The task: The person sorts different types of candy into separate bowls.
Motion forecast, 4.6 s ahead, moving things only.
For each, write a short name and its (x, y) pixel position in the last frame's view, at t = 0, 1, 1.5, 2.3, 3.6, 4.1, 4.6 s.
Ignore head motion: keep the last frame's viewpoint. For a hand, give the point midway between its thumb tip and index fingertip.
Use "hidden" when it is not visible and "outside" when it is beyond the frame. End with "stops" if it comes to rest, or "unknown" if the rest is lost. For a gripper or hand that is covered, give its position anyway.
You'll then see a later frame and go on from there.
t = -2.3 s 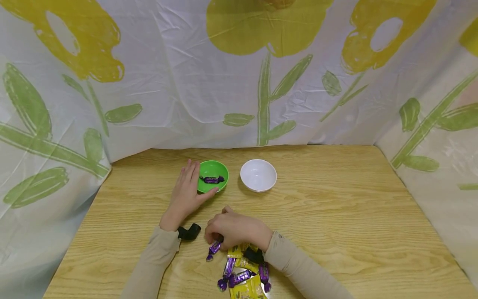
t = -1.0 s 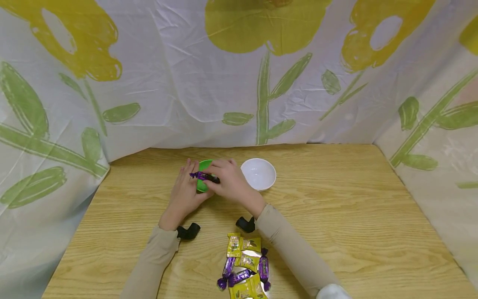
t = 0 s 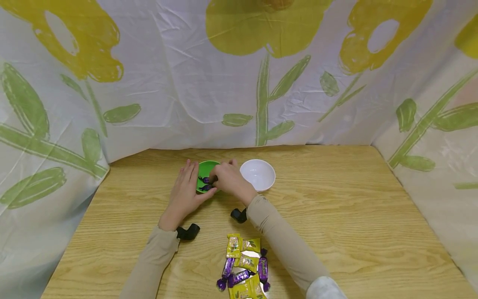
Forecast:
purple wrapped candy: (228, 267) (228, 267) (228, 267) (226, 269) (210, 236) (208, 196) (212, 178)
right hand: (208, 183) (204, 198) (212, 246) (223, 270) (204, 239) (202, 198) (204, 179)

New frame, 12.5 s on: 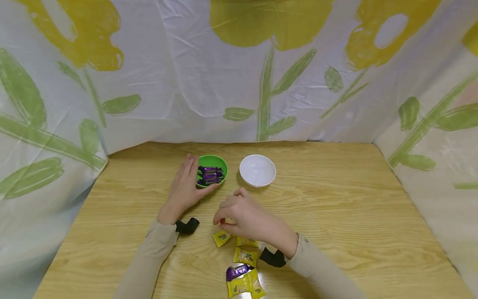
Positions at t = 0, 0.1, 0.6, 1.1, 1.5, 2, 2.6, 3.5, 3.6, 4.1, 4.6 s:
purple wrapped candy: (238, 272) (238, 272) (234, 273) (232, 271) (229, 269) (223, 264) (218, 231) (211, 170) stops
right hand: (213, 226) (217, 236) (230, 269) (226, 266) (223, 266) (220, 264) (213, 232) (205, 170) (205, 170) (207, 172) (205, 174)

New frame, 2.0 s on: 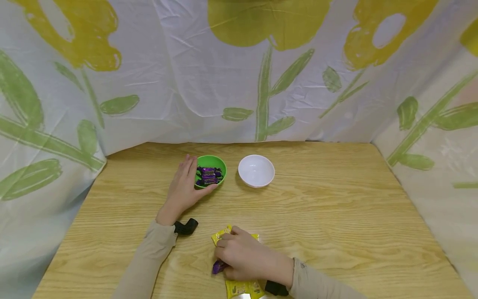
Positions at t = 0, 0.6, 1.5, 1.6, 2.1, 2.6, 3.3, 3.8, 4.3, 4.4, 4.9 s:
purple wrapped candy: (222, 265) (216, 232) (209, 171) (209, 170) (208, 173) (207, 173) stops
left hand: (202, 171) (202, 171) (202, 171) (202, 172) (202, 171) (202, 171) (201, 165) (229, 160) (248, 168) unknown
right hand: (219, 264) (212, 233) (203, 171) (203, 170) (206, 173) (204, 174) (209, 180) (222, 216) (217, 232) stops

